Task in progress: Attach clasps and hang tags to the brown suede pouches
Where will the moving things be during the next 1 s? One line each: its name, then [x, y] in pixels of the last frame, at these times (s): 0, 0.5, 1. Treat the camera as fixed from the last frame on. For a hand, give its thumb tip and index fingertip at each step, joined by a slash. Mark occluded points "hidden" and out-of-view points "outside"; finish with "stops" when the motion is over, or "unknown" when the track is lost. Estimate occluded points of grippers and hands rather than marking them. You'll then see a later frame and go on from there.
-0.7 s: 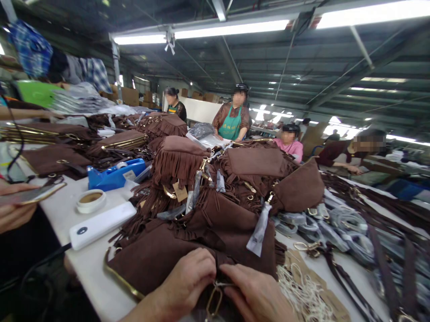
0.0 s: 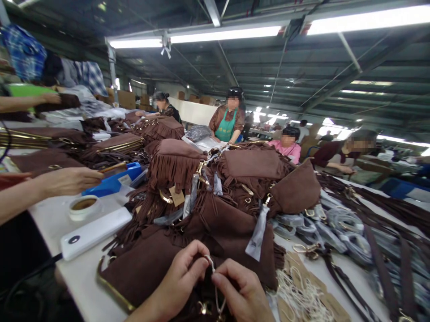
white hang tag string: [215, 279] [218, 279] [207, 284]
left hand: [209, 261]/[207, 267] [218, 287]/[213, 293] [210, 282]/[206, 282]
right hand: [215, 274]/[216, 290] [221, 267]/[223, 285] [220, 283]/[216, 295]

